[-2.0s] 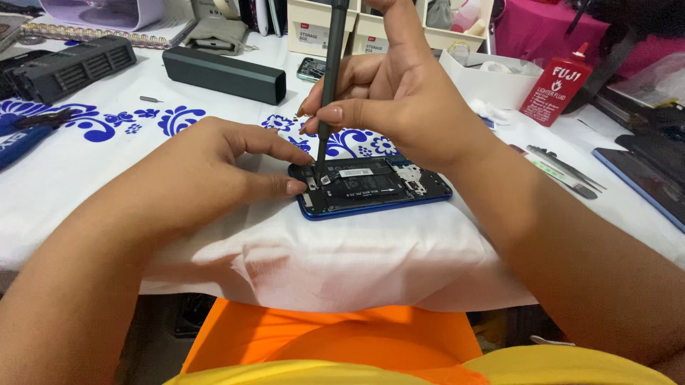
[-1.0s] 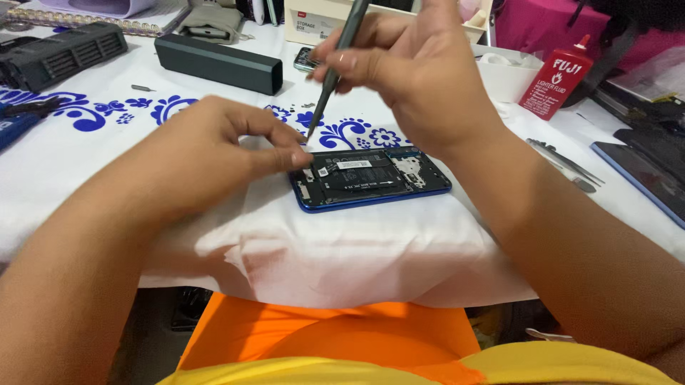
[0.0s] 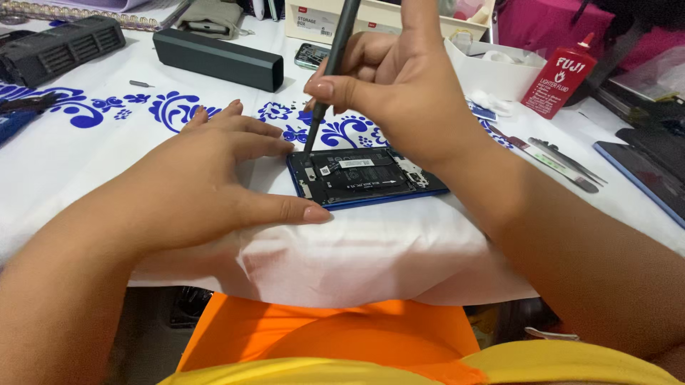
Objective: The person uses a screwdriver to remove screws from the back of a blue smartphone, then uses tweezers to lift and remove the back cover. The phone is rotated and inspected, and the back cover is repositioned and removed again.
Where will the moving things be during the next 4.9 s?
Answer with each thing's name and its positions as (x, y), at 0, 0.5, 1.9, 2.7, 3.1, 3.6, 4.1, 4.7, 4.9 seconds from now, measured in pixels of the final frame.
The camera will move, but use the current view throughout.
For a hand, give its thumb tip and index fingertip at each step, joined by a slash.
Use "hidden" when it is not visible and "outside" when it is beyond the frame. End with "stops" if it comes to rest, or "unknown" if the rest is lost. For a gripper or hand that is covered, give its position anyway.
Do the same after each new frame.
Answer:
dark grey precision screwdriver: (331, 70) (332, 66) (285, 52) (299, 53) (310, 56) (312, 61) (314, 62) (308, 60) (310, 59)
left hand: (303, 223)/(277, 152) (306, 222)/(277, 154) (312, 218)/(276, 153) (311, 217)/(280, 151) (305, 218)/(275, 155) (307, 221)/(276, 157) (308, 224)/(278, 156) (324, 221)/(289, 160) (335, 223)/(279, 186)
right hand: (322, 86)/outside (325, 80)/outside (292, 99)/outside (293, 98)/outside (303, 91)/outside (308, 87)/outside (294, 92)/outside stops

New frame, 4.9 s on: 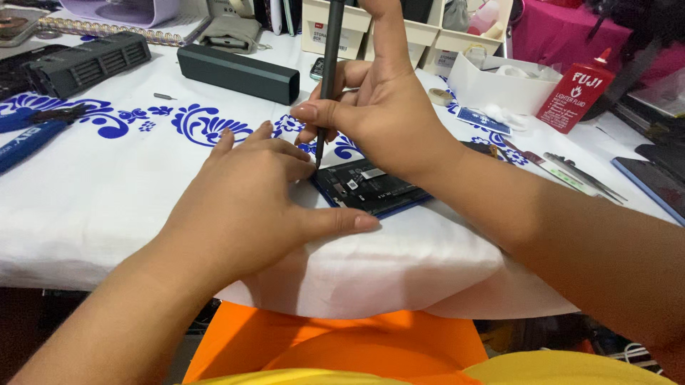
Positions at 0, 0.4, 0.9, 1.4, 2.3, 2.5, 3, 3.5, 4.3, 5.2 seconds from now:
left hand: (348, 237)/(294, 198) (360, 238)/(304, 180) (353, 239)/(307, 170) (344, 236)/(307, 158) (339, 234)/(301, 165) (338, 234)/(302, 166) (340, 235)/(303, 165) (340, 236)/(302, 167) (343, 236)/(307, 169) (335, 205)/(299, 176)
right hand: (311, 111)/outside (306, 118)/outside (321, 114)/outside (323, 101)/outside (319, 113)/outside (325, 102)/outside (322, 114)/outside (324, 110)/outside (342, 95)/outside (331, 95)/outside

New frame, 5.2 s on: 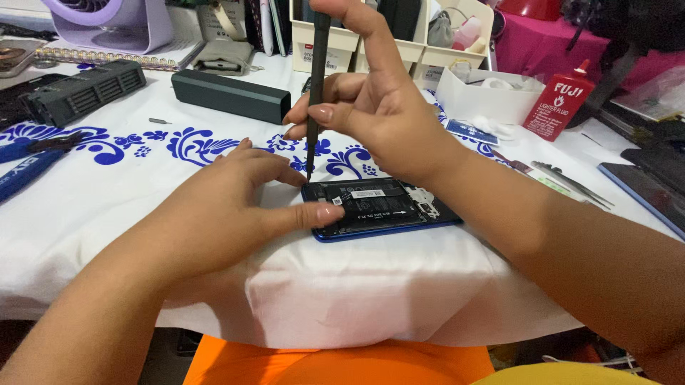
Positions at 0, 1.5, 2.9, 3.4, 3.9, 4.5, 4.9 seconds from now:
dark grey precision screwdriver: (316, 94) (337, 83) (327, 100) (325, 102) (335, 90) (334, 102) (324, 104)
left hand: (325, 219)/(291, 193) (308, 185)/(304, 181) (326, 199)/(301, 181) (322, 203)/(300, 181) (303, 163)/(287, 151) (332, 228)/(299, 172) (325, 252)/(298, 181)
right hand: (317, 115)/(326, 10) (331, 93)/outside (321, 115)/(370, 6) (325, 115)/(353, 12) (341, 79)/(362, 38) (333, 104)/(355, 13) (319, 128)/(339, 21)

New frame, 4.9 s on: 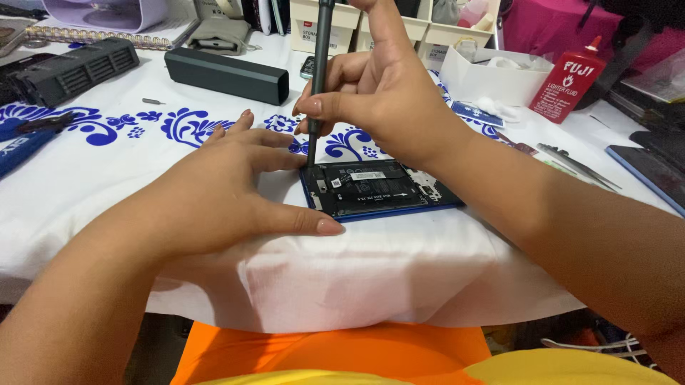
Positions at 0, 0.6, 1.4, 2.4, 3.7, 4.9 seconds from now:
left hand: (320, 237)/(292, 164) (321, 235)/(289, 166) (319, 231)/(288, 163) (321, 229)/(290, 163) (320, 129)/(312, 118) (324, 86)/(326, 64)
right hand: (313, 107)/outside (310, 107)/outside (312, 106)/outside (304, 126)/outside (358, 40)/outside (355, 35)/outside

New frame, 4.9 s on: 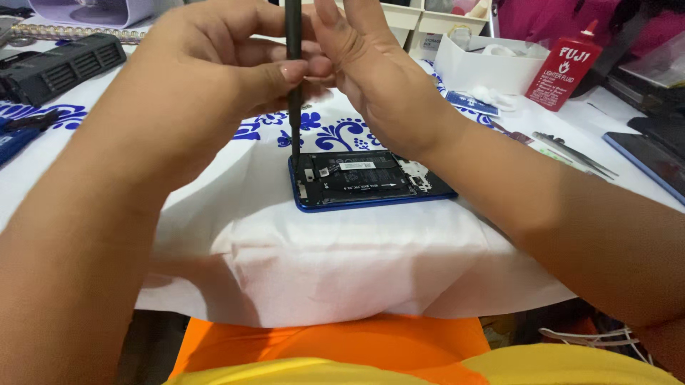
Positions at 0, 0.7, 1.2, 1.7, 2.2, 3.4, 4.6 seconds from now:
dark grey precision screwdriver: (294, 77) (292, 79) (289, 71) (309, 61) (317, 50) (308, 82) (307, 76)
left hand: (303, 71)/(305, 48) (319, 42)/(317, 15) (256, 24)/(242, 7) (271, 99)/(289, 105) (293, 136)/(294, 135) (302, 160)/(298, 143) (296, 158)/(290, 148)
right hand: (334, 16)/outside (337, 35)/outside (293, 93)/outside (311, 77)/outside (326, 36)/(326, 10) (293, 101)/outside (295, 107)/outside

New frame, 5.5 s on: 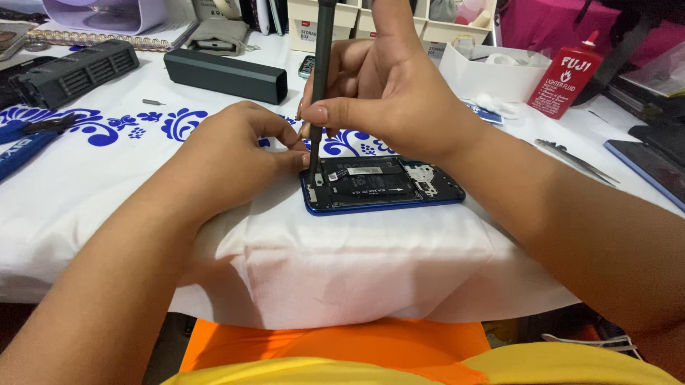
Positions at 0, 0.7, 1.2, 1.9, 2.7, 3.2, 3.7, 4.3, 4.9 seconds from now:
left hand: (304, 163)/(295, 149) (308, 159)/(295, 152) (307, 160)/(294, 154) (307, 158)/(295, 151) (304, 163)/(299, 152) (282, 88)/(297, 114) (324, 142)/(318, 123) (344, 125)/(331, 96) (325, 112)/(333, 93)
right hand: (317, 114)/outside (317, 114)/outside (319, 112)/outside (316, 101)/outside (310, 110)/outside (336, 67)/(330, 1) (354, 43)/(321, 3) (349, 53)/(317, 0) (354, 47)/(316, 6)

